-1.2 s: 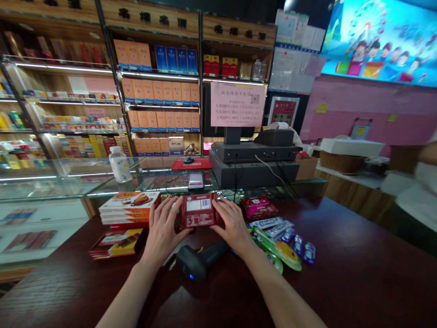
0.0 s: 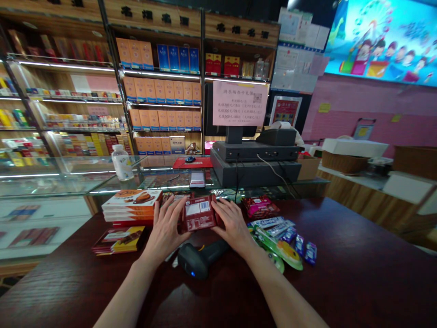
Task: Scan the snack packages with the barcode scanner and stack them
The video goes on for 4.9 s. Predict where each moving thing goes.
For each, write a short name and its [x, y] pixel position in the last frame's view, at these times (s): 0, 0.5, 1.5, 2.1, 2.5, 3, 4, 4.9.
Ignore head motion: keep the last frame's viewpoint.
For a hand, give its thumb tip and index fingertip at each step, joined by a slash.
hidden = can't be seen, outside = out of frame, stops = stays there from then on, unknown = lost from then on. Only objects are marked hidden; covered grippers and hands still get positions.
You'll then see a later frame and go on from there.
green snack package with dark red back: [199, 213] [199, 213] [183, 210] [174, 208] [174, 208] [174, 208] [178, 209] [195, 216]
black handheld barcode scanner: [200, 259] [200, 259] [200, 259] [198, 256] [201, 227] [203, 226] [198, 257] [200, 258]
left hand: [189, 226]/[186, 199] [186, 226]/[187, 200] [178, 220]/[172, 196] [168, 218]/[163, 194] [167, 218]/[164, 195] [167, 218]/[164, 194] [171, 219]/[167, 195] [184, 225]/[186, 201]
right hand: [214, 224]/[210, 202] [212, 225]/[211, 202] [212, 232]/[204, 212] [214, 259]/[197, 239] [211, 240]/[205, 220] [212, 240]/[207, 222] [210, 267]/[199, 248] [216, 215]/[214, 205]

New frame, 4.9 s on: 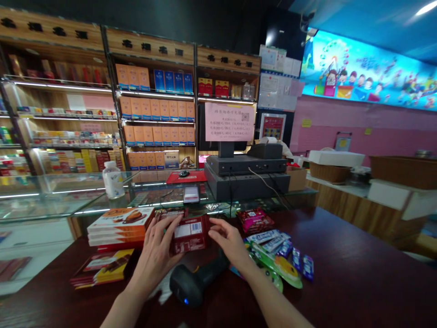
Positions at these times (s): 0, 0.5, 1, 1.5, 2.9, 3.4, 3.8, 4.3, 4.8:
green snack package with dark red back: [188, 234] [191, 235] [195, 236] [188, 230] [167, 220] stops
left hand: [177, 245]/[180, 218] [179, 245]/[182, 218] [177, 235]/[180, 217] [169, 234]/[168, 231] [146, 223]/[154, 221] [149, 224]/[158, 224] [162, 229]/[158, 225] [160, 230]/[157, 225] [170, 224]/[175, 213]
right hand: [210, 232]/[208, 221] [209, 234]/[209, 236] [213, 231]/[212, 232] [211, 231]/[207, 229] [182, 229]/[183, 214] [183, 231]/[183, 214] [184, 231]/[184, 213] [183, 232]/[183, 214] [197, 231]/[194, 214]

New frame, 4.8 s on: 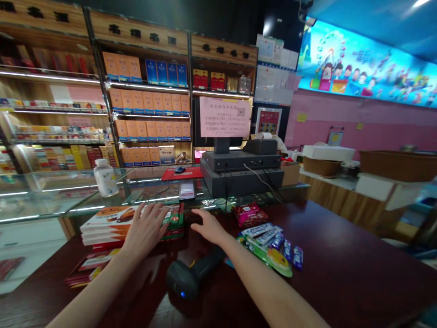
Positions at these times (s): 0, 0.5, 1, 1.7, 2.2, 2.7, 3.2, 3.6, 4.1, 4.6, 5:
pink hazelnut chocolate package: [249, 212] [249, 212] [247, 212] [246, 213] [233, 205] [194, 209] [187, 218] [186, 218] [186, 219] [188, 221] [187, 227]
left hand: [166, 222]/[170, 210] [200, 216]/[205, 208] [231, 218]/[234, 211] unknown
right hand: [193, 227]/[189, 211] [224, 219]/[220, 207] [257, 214]/[252, 206] [261, 213]/[253, 209] [247, 213]/[240, 201] [213, 223]/[207, 202] [211, 229]/[201, 209] [211, 229]/[201, 211] [213, 230]/[201, 212] [209, 228]/[202, 214] [209, 229]/[201, 218]

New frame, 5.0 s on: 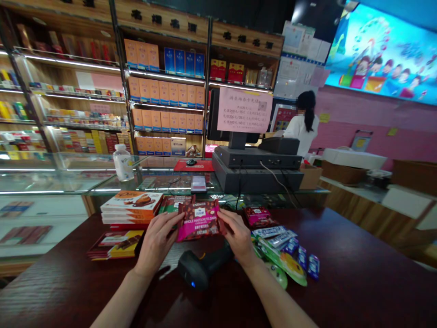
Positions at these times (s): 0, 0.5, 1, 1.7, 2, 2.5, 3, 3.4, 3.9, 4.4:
pink hazelnut chocolate package: [199, 220] [201, 221] [202, 217] [202, 220] [201, 216] [195, 218] [193, 220] [187, 217] [179, 214] [178, 213]
left hand: [175, 227]/[184, 215] [182, 225]/[182, 220] [188, 221]/[180, 215] [188, 220]/[189, 207] [192, 228]/[187, 202] [185, 229]/[182, 201] [185, 232]/[185, 204] [178, 228]/[180, 204] [170, 225]/[171, 201] [167, 224]/[168, 199]
right hand: [222, 224]/[216, 213] [220, 224]/[216, 219] [218, 219]/[218, 218] [217, 219]/[214, 210] [209, 232]/[213, 206] [209, 233]/[210, 208] [209, 235]/[207, 210] [212, 233]/[205, 214] [215, 267]/[205, 240] [215, 273]/[200, 251]

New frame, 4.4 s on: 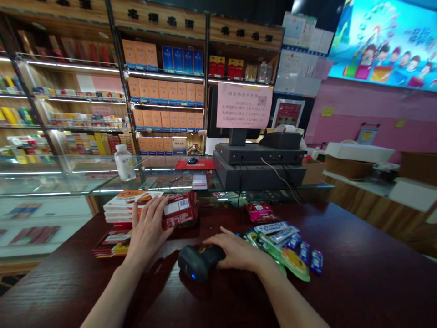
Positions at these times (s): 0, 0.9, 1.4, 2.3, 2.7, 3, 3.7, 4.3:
black handheld barcode scanner: [201, 261] [210, 222] [209, 225] [203, 257] stops
pink hazelnut chocolate package: [178, 210] [177, 211] [178, 211] [179, 210] [187, 214] [195, 220] [198, 221] [199, 219]
left hand: [168, 221]/[168, 197] [166, 221]/[168, 197] [166, 220]/[168, 197] [169, 221]/[169, 197] [175, 223]/[178, 200] [181, 229]/[188, 205] [183, 232]/[185, 201] [179, 219]/[178, 218]
right hand: [216, 269]/[201, 248] [217, 235]/[213, 213] [218, 239]/[212, 212] [217, 270]/[201, 242] [214, 231]/[209, 219] [213, 221]/[212, 211] [215, 221]/[217, 223] [218, 219]/[219, 221]

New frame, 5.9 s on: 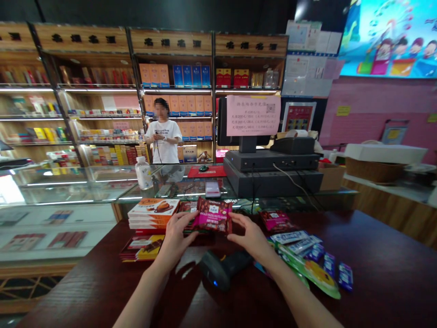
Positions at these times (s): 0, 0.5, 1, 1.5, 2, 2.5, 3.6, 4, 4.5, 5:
pink hazelnut chocolate package: [213, 215] [197, 205] stops
left hand: [194, 230]/[197, 212] [183, 218]/[186, 203] [184, 218]/[187, 206] [185, 218]/[185, 210] [184, 219]/[187, 212] [186, 219]/[191, 208] [186, 225]/[193, 216] [186, 225]/[193, 217] [188, 225]/[193, 216] [199, 219]/[205, 213]
right hand: [229, 237]/[228, 214] [211, 220]/[208, 203] [210, 219]/[206, 205] [211, 219]/[207, 205] [223, 223]/[219, 207] [248, 222]/[244, 210] [258, 222]/[254, 212] [266, 219]/[263, 211] [278, 217]/[272, 210] [293, 221]/[288, 214]

